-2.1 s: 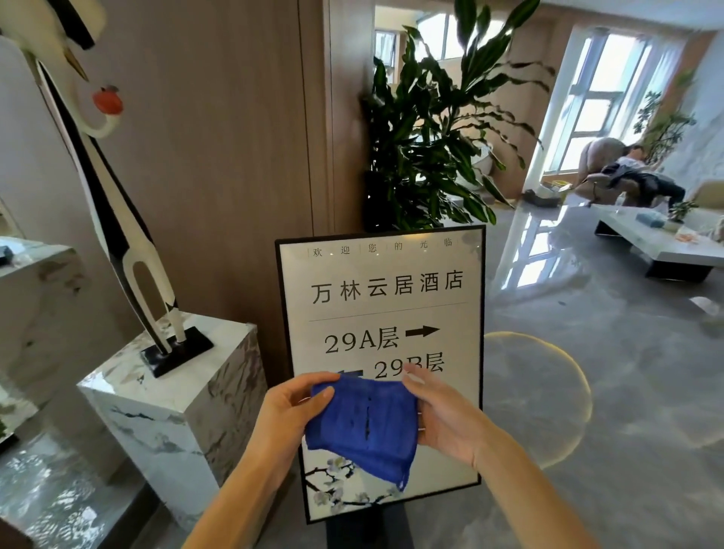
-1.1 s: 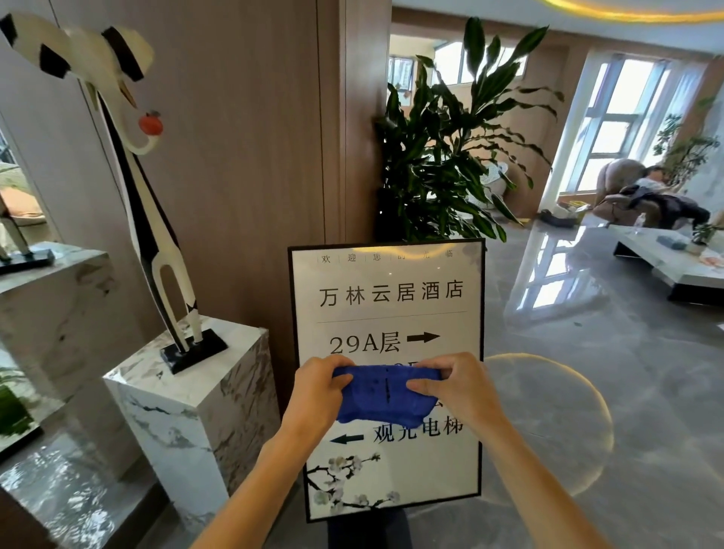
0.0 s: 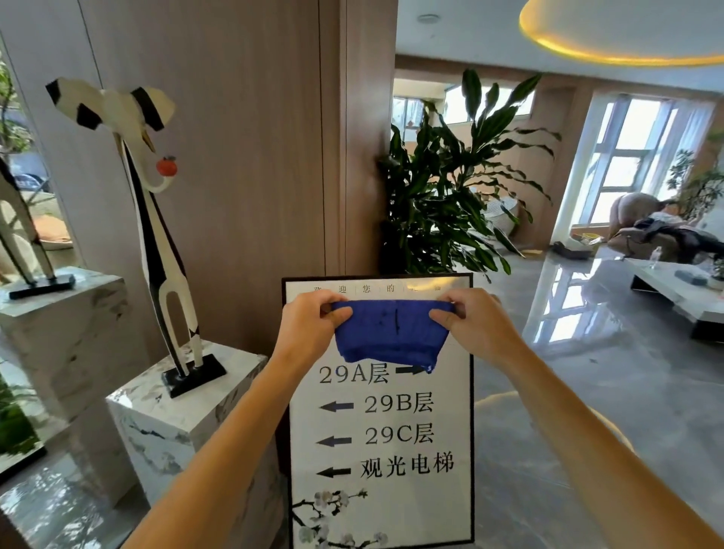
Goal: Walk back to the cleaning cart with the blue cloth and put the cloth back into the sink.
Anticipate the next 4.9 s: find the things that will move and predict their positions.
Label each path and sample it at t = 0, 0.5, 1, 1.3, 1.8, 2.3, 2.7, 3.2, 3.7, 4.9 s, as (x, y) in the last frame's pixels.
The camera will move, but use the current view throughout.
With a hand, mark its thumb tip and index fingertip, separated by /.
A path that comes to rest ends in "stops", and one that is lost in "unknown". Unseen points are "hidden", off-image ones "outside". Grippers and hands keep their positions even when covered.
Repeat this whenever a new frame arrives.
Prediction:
blue cloth: (391, 332) (384, 350) (351, 424) (352, 485) outside outside hidden hidden hidden hidden
left hand: (345, 304)/(347, 299) (338, 324)/(342, 320) (309, 397)/(317, 392) (316, 448)/(324, 445) outside/(376, 548) outside unknown
right hand: (429, 310)/(434, 315) (421, 334)/(423, 339) (391, 418)/(388, 416) (396, 493)/(396, 490) outside outside unknown

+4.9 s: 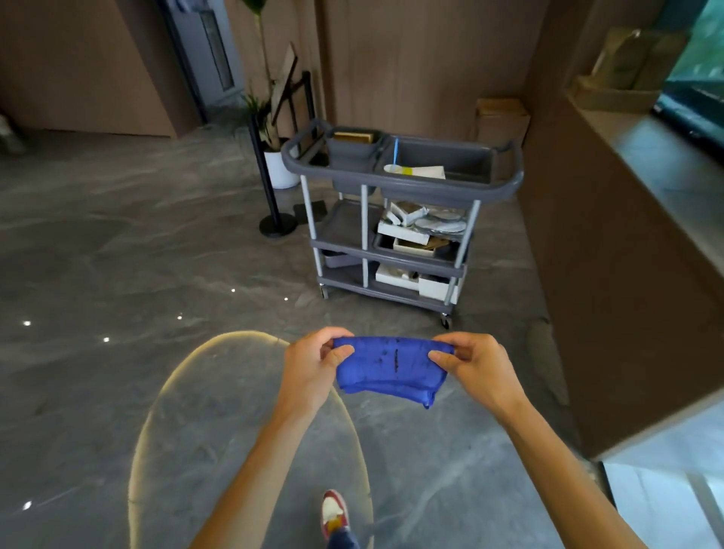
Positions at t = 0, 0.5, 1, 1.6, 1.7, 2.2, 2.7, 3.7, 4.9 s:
blue cloth: (393, 367) (377, 269) (391, 225) (441, 170) (446, 165) (449, 148) (446, 137) (459, 161) (456, 178)
left hand: (342, 351)/(353, 340) (342, 254)/(349, 244) (365, 213)/(371, 203) (420, 161)/(425, 150) (424, 156)/(430, 145) (432, 140)/(435, 135) (431, 133)/(434, 127) (447, 157)/(449, 152) (447, 181)/(446, 177)
right hand: (433, 355)/(428, 349) (412, 262)/(407, 257) (420, 222)/(416, 216) (465, 171)/(461, 166) (469, 165)/(466, 161) (468, 146)/(465, 141) (463, 135)/(461, 130) (471, 161)/(474, 157) (461, 173)/(466, 176)

